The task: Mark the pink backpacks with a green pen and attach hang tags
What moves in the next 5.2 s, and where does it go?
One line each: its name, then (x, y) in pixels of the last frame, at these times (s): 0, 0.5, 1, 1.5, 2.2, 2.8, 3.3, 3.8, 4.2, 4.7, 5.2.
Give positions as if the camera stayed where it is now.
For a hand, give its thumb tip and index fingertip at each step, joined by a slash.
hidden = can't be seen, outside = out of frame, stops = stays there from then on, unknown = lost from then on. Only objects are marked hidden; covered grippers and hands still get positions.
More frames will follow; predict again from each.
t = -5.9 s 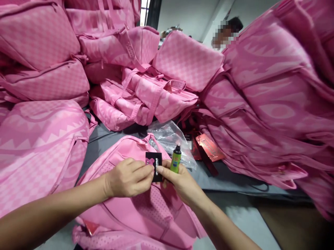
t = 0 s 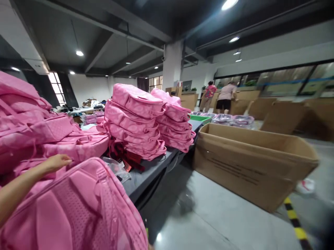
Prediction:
green pen with black end: hidden outside (123, 204) (124, 212) (120, 193) (118, 185) (116, 186) (116, 184) (114, 184) (107, 181) (108, 191)
pink shark-print backpack: hidden (91, 227) (87, 227) (88, 221) (81, 210) (81, 208) (79, 209) (79, 210) (80, 211) (84, 204) (99, 220)

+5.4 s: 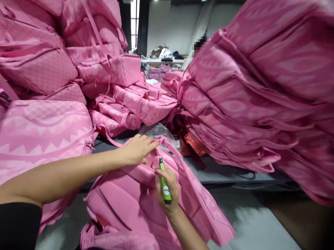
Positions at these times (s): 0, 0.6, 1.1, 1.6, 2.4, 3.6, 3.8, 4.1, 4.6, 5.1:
green pen with black end: (165, 183) (168, 176) (166, 169) (163, 168) (159, 165) (159, 167) (156, 169) (157, 169) (150, 164) (145, 161)
pink shark-print backpack: (146, 201) (152, 193) (149, 183) (147, 181) (144, 179) (147, 182) (150, 187) (153, 188) (151, 183) (147, 180)
left hand: (148, 158)/(156, 142) (151, 164)/(163, 141) (151, 153)/(161, 139) (152, 150)/(160, 140) (149, 154)/(159, 140) (140, 160)/(157, 139) (134, 159)/(153, 139) (135, 153)/(151, 139) (129, 152)/(146, 136) (130, 153)/(146, 137)
right hand: (158, 176)/(156, 172) (162, 175)/(159, 165) (158, 167)/(156, 164) (155, 166)/(153, 161) (152, 162)/(152, 159) (152, 163)/(152, 161) (150, 163)/(150, 162) (151, 164)/(151, 162) (143, 162)/(144, 157) (139, 160)/(137, 155)

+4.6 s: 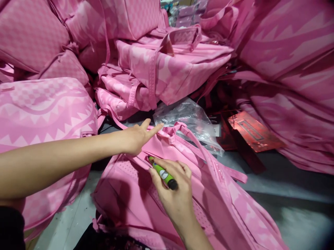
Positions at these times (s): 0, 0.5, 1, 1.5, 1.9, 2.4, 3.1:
green pen with black end: (163, 174) (155, 167) (154, 166) (149, 168) (238, 158) (197, 142) (159, 157)
pink shark-print backpack: (164, 198) (163, 196) (162, 195) (157, 198) (153, 199) (152, 191) (153, 205)
left hand: (135, 148)/(161, 125) (136, 148)/(160, 125) (134, 150)/(159, 125) (135, 152)/(157, 126) (123, 157)/(145, 135) (125, 154)/(146, 133) (129, 157)/(135, 132)
right hand: (153, 168)/(153, 162) (146, 164)/(144, 156) (146, 162)/(144, 155) (139, 163)/(136, 156) (220, 161)/(206, 151) (202, 145)/(196, 144) (149, 159)/(150, 160)

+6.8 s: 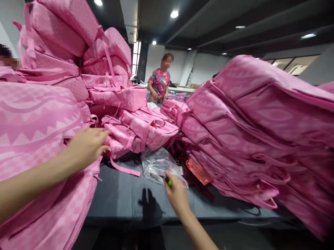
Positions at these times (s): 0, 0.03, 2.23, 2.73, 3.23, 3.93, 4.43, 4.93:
green pen with black end: (168, 181) (165, 184) hidden outside (152, 248) (178, 220) (194, 207) (183, 201)
pink shark-print backpack: (149, 128) (149, 128) (155, 229) (146, 224) (151, 222) (140, 224) (139, 216) (138, 205)
left hand: (108, 144)/(110, 135) (123, 144)/(125, 134) (161, 228)/(163, 205) (164, 204)/(162, 198) unknown

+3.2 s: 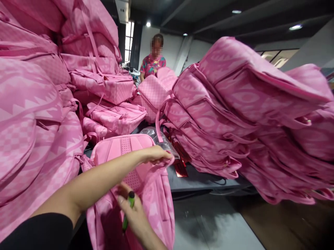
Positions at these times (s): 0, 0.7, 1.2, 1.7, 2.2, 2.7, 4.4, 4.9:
green pen with black end: (128, 210) (155, 190) (168, 178) (160, 175) (162, 174) (161, 173) hidden hidden
pink shark-print backpack: (130, 193) (125, 196) (126, 189) (124, 177) (125, 178) (123, 174) hidden hidden
right hand: (124, 201)/(124, 189) (162, 180)/(153, 174) (168, 176)/(161, 170) (150, 169)/(151, 170) stops

